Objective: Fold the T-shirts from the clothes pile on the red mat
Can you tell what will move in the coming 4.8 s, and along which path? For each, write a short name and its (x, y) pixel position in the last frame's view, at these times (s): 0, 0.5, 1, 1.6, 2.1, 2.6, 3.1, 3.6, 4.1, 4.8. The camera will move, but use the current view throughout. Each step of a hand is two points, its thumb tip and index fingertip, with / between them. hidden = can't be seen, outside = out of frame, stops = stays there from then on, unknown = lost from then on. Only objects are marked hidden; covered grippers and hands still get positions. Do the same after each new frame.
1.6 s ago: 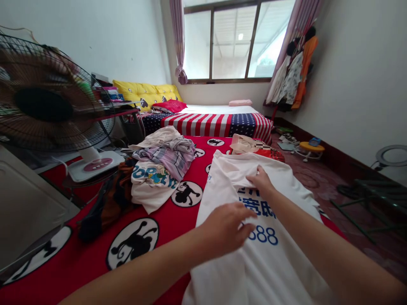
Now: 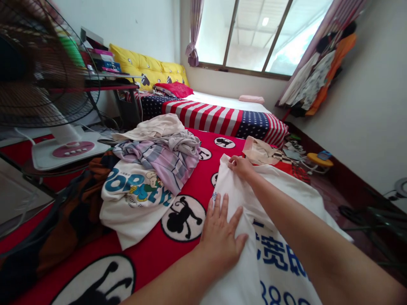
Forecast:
white T-shirt with blue Chinese lettering and numbers: (264, 241) (271, 255) (270, 253) (268, 247) (264, 242) (264, 240) (264, 238) (263, 238) (262, 235) (268, 263)
right hand: (230, 164)/(230, 163) (266, 191)/(272, 190) (270, 181)/(270, 182) (246, 167)/(246, 167) (242, 162)/(240, 161) (232, 161)/(232, 162) (233, 157)/(233, 159) (225, 155)/(224, 151) (221, 156)/(222, 151) (276, 210)/(275, 196)

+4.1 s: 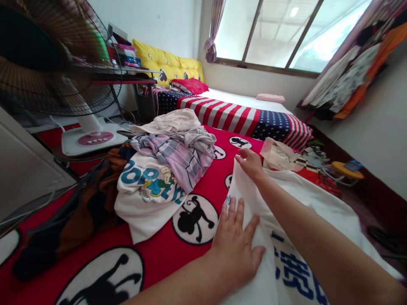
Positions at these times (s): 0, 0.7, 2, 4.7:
white T-shirt with blue Chinese lettering and numbers: (282, 252) (287, 287) (296, 295) (271, 277)
left hand: (272, 250)/(259, 216) (265, 249)/(258, 218) (264, 255)/(270, 237) (279, 205)/(273, 197)
right hand: (237, 157)/(238, 153) (299, 226)/(298, 209) outside/(397, 250) outside

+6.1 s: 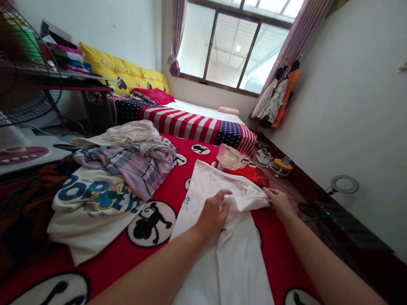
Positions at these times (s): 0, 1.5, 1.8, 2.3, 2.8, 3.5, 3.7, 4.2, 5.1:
white T-shirt with blue Chinese lettering and numbers: (221, 239) (220, 239) (220, 237) (221, 236) (222, 242) (219, 268) (217, 271) (221, 279) (223, 284)
left hand: (227, 206)/(233, 194) (210, 197)/(210, 183) (211, 199)/(213, 185) (211, 199)/(215, 186) (211, 198)/(212, 185) (227, 205)/(235, 203) (248, 233)/(244, 236) outside outside
right hand: (261, 189)/(263, 191) (256, 190)/(258, 193) (257, 182)/(256, 179) (250, 178)/(251, 179) (251, 185)/(252, 180) outside outside outside outside

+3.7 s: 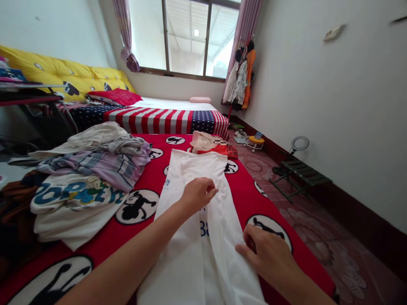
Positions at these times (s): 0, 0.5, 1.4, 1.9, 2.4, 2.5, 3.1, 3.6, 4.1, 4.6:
white T-shirt with blue Chinese lettering and numbers: (199, 222) (200, 223) (199, 223) (199, 213) (199, 207) (199, 207) (199, 202) (201, 202) (200, 200) (198, 200)
left hand: (216, 189)/(215, 192) (228, 303)/(226, 304) (223, 277)/(229, 287) (225, 183)/(231, 178) (214, 164)/(213, 156) (214, 165)/(213, 156) (210, 159)/(208, 155) (222, 153)/(219, 153) (201, 153)/(203, 149) (186, 157)/(182, 160)
right hand: (241, 243)/(247, 246) (261, 290)/(257, 281) (271, 278)/(271, 285) unknown

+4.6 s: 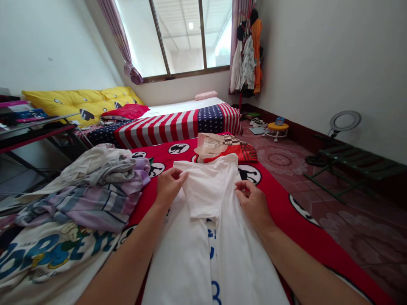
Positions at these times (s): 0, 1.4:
white T-shirt with blue Chinese lettering and numbers: (209, 236) (209, 285)
left hand: (187, 173)/(184, 176) outside
right hand: (237, 189)/(236, 186) (243, 225)/(235, 213)

